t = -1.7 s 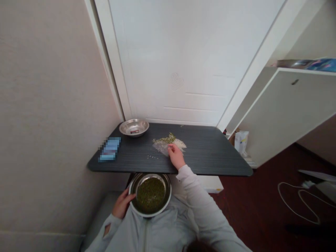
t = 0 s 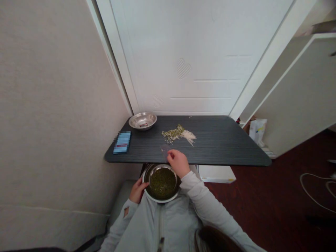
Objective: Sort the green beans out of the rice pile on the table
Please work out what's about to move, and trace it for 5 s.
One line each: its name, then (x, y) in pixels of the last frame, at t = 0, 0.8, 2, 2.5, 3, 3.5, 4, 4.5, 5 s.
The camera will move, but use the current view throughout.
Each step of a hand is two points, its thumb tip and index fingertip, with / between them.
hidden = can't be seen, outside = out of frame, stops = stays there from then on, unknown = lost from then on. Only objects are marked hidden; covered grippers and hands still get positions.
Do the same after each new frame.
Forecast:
clear plastic protractor: (165, 150) (190, 145) (192, 134) (172, 131) (169, 135) (169, 135) (166, 141) (166, 144) (165, 148)
right hand: (170, 156)/(167, 154) (197, 149)/(194, 148) (198, 133)/(197, 130) (180, 132)/(180, 130) (177, 136)/(175, 133) (176, 137)/(174, 134) (173, 140)/(170, 137) (174, 143)/(172, 140) (173, 146)/(171, 144)

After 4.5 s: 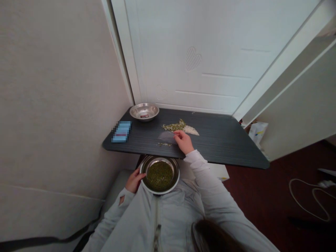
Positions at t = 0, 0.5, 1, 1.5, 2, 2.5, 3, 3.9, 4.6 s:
clear plastic protractor: (167, 137) (166, 141) (165, 143) (164, 146) (163, 151) (173, 137) (168, 141) (166, 144) (166, 144)
right hand: (175, 137)/(173, 134) (174, 140)/(172, 137) (174, 142)/(171, 139) (173, 144)/(170, 142) (171, 150)/(169, 147) (180, 138)/(179, 134) (177, 142)/(175, 138) stops

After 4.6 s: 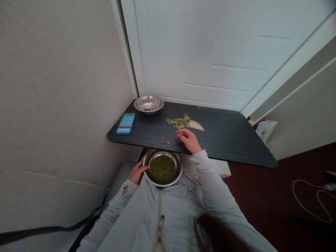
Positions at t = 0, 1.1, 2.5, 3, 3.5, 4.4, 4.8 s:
clear plastic protractor: (170, 138) (182, 144) (172, 142) (174, 141) (172, 141) (181, 142) (182, 142)
right hand: (180, 137)/(177, 133) (190, 145)/(189, 141) (181, 146)/(179, 142) (183, 143)/(182, 138) (181, 144)/(180, 139) (190, 143)/(190, 139) (190, 144)/(190, 140)

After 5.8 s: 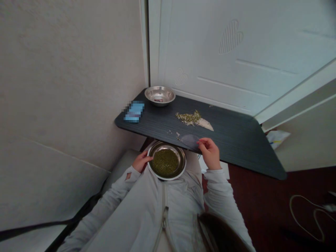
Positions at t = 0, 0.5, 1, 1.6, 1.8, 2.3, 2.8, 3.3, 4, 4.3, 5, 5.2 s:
clear plastic protractor: (190, 141) (193, 139) (190, 142) (190, 141) (190, 141) (189, 140) (188, 139) (188, 139) (184, 139) (182, 141) (185, 130) (183, 130)
right hand: (200, 144)/(200, 141) (204, 143)/(202, 141) (201, 146)/(199, 144) (200, 144)/(199, 142) (200, 144)/(199, 143) (199, 144)/(197, 142) (199, 144)/(197, 142) (198, 143)/(196, 141) (194, 142)/(192, 141) (192, 144)/(190, 143) (194, 131)/(192, 127) (193, 131)/(192, 127)

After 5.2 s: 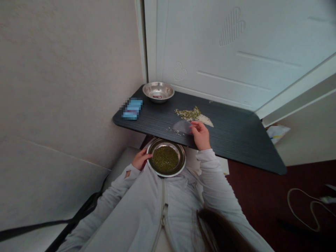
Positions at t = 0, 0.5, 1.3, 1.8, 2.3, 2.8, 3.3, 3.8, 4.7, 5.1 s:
clear plastic protractor: (182, 127) (179, 127) (176, 129) (173, 131) (173, 132) (172, 132) (172, 133) (166, 130) (197, 134) (205, 129)
right hand: (192, 128)/(191, 124) (188, 128)/(186, 124) (185, 128)/(184, 125) (183, 133)/(181, 128) (183, 134)/(182, 131) (183, 134)/(181, 134) (183, 134)/(180, 134) (171, 136)/(167, 134) (203, 139)/(199, 137) (212, 133)/(209, 132)

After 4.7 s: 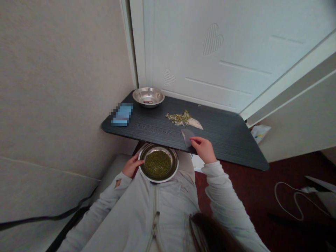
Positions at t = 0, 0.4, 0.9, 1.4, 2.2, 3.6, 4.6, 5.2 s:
clear plastic protractor: (187, 137) (195, 132) (198, 125) (183, 118) (175, 124) (160, 138) (176, 123) (173, 127)
right hand: (193, 142)/(189, 140) (202, 136)/(199, 135) (206, 128)/(204, 128) (192, 120)/(189, 116) (184, 129)/(180, 126) (169, 137)/(166, 135) (184, 126)/(183, 124) (181, 128)/(180, 126)

